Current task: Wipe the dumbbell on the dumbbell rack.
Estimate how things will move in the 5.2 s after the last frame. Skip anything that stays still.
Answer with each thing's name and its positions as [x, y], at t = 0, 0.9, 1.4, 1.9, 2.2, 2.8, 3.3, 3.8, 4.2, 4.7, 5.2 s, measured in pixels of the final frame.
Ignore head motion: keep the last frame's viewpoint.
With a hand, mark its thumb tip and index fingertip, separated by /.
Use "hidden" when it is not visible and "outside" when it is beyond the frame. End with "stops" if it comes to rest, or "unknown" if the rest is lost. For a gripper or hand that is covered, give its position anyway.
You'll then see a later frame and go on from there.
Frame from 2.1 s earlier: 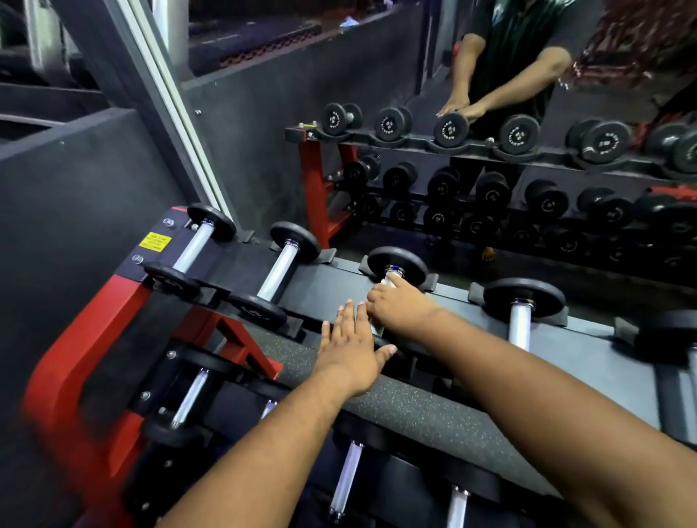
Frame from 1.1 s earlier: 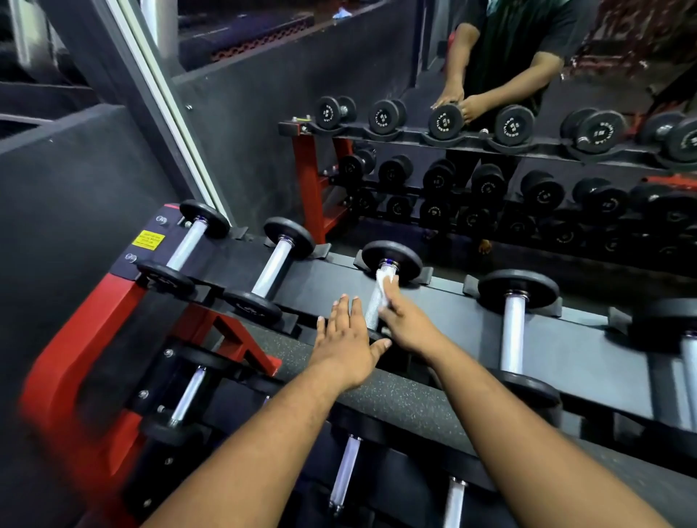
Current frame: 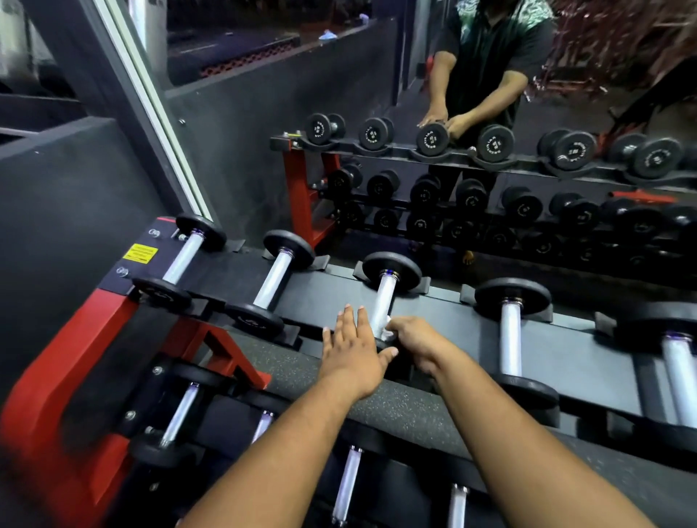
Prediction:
white cleaning wipe: [386, 331] [511, 337] [506, 343] [504, 342] [500, 342] [510, 310] [517, 315] [513, 342] [509, 338] [524, 323] [526, 321]
left hand: [391, 344]/[358, 304] [551, 385]/[492, 336] [542, 381]/[496, 337] [552, 386]/[501, 336] [545, 384]/[495, 337] [547, 383]/[500, 337] stops
right hand: [387, 332]/[380, 335] [535, 366]/[506, 342] [535, 377]/[504, 348] [539, 378]/[496, 350] [529, 377]/[491, 350] [533, 353]/[504, 310] [525, 351]/[504, 315] [526, 374]/[501, 339] [527, 375]/[502, 342] [526, 338]/[519, 312] [514, 323]/[509, 319]

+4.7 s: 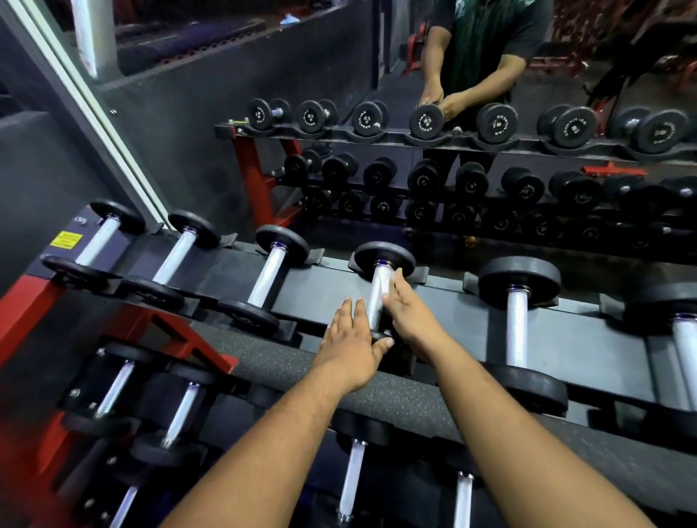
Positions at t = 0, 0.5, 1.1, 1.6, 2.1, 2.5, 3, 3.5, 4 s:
white cleaning wipe: [387, 284] [386, 282] [385, 298] [384, 301] [385, 311] [369, 291] [365, 284] [374, 305] [375, 300]
right hand: [383, 297]/[387, 275] [375, 285]/[372, 281] [372, 288]/[369, 294] [381, 290]/[371, 300] [382, 306]/[374, 316] [379, 313]/[371, 289] [372, 300]/[367, 290] [390, 324]/[365, 305] [374, 305]/[376, 288]

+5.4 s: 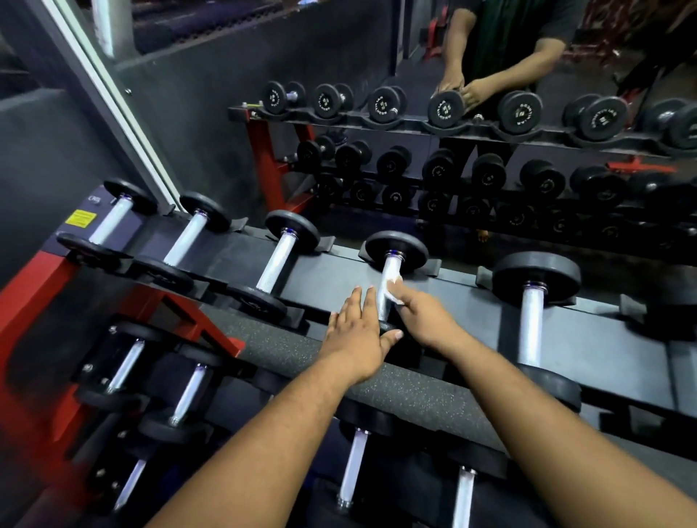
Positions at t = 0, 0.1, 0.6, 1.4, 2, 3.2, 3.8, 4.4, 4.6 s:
white cleaning wipe: [392, 291] [390, 267] [380, 270] [396, 284] [385, 289] [495, 398] [507, 488] [650, 507] [681, 499]
left hand: [396, 326]/[368, 284] [397, 327]/[369, 285] [397, 327]/[367, 285] [396, 327]/[368, 284] [398, 327]/[369, 284] [473, 405]/[482, 398] [472, 457]/[499, 463] [613, 493]/[633, 446] [653, 498]/[639, 437]
right hand: [401, 307]/[385, 285] [410, 303]/[390, 262] [394, 305]/[373, 275] [391, 299]/[380, 280] [379, 270]/[373, 279] [513, 420]/[504, 401] [516, 487]/[499, 466] [646, 513]/[644, 468] [679, 499]/[692, 494]

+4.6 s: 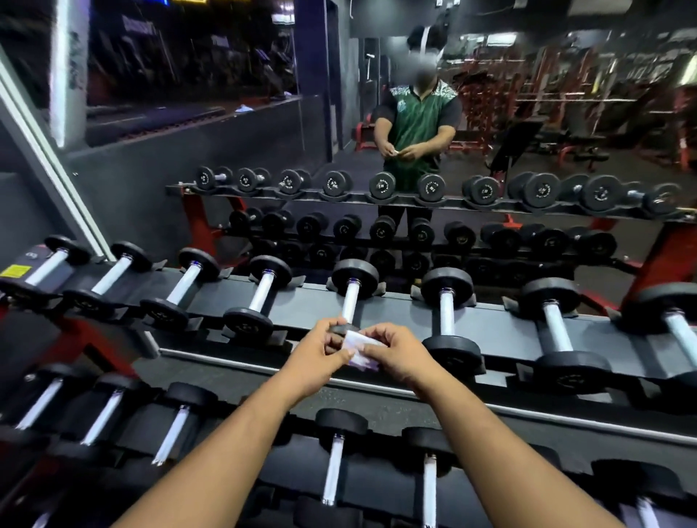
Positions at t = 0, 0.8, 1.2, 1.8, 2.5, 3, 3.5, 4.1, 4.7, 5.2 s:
white cleaning wipe: [362, 349] [356, 331] [362, 309] [345, 313] [345, 293] [344, 310] [353, 291] [354, 306] [346, 299] [355, 307]
left hand: [350, 352]/[348, 326] [344, 333]/[321, 313] [359, 326]/[327, 308] [362, 328]/[324, 306] stops
right hand: [361, 350]/[359, 341] [367, 330]/[354, 324] [371, 313]/[363, 308] [362, 319]/[340, 309] [356, 304]/[340, 289] [361, 322]/[342, 301] [348, 302]/[352, 285] [346, 311]/[342, 310] [340, 289]/[338, 296] [349, 301]/[345, 300]

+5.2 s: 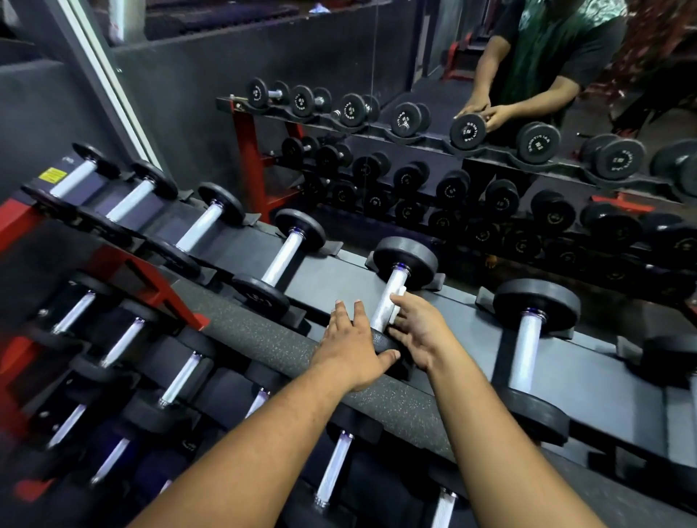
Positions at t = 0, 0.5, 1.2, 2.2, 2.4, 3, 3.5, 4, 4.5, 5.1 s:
white cleaning wipe: [395, 305] [399, 294] [386, 279] [386, 289] [377, 306] [400, 286] [387, 291] [400, 294] [392, 272] [411, 323]
right hand: [389, 296]/[384, 293] [390, 302]/[394, 293] [405, 320]/[386, 288] [405, 321]/[382, 284] [396, 329]/[374, 295] [392, 300]/[396, 277] [385, 285]/[380, 287] [395, 308]/[387, 299] [397, 298]/[385, 275] [435, 345]/[403, 318]

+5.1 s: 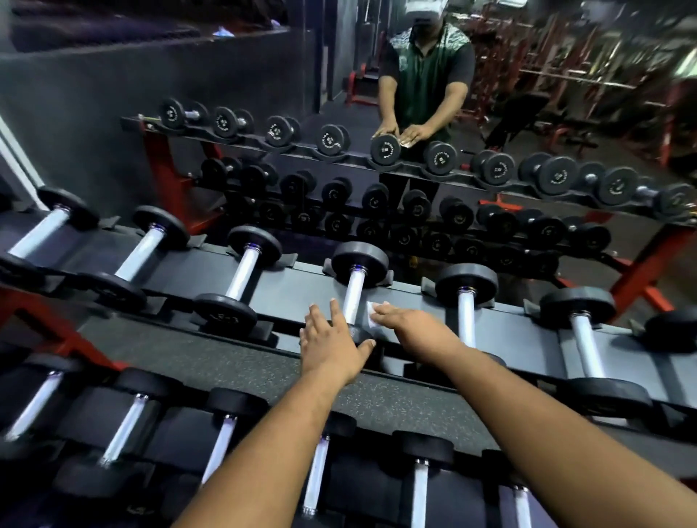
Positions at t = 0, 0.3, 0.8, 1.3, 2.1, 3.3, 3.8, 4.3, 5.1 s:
white cleaning wipe: [376, 315] [447, 308] [464, 331] [461, 312] [471, 311] [477, 322] [475, 326] [475, 300] [462, 303]
left hand: [371, 337]/[327, 296] [401, 339]/[358, 300] [514, 362]/[456, 324] [500, 364]/[453, 321] stops
right hand: [399, 329]/[368, 311] [474, 333]/[443, 308] [487, 347]/[458, 330] [486, 331]/[456, 309] [481, 333]/[469, 304] [468, 308]/[467, 309] [465, 312]/[458, 318] [484, 327]/[473, 291] [467, 334]/[455, 326]

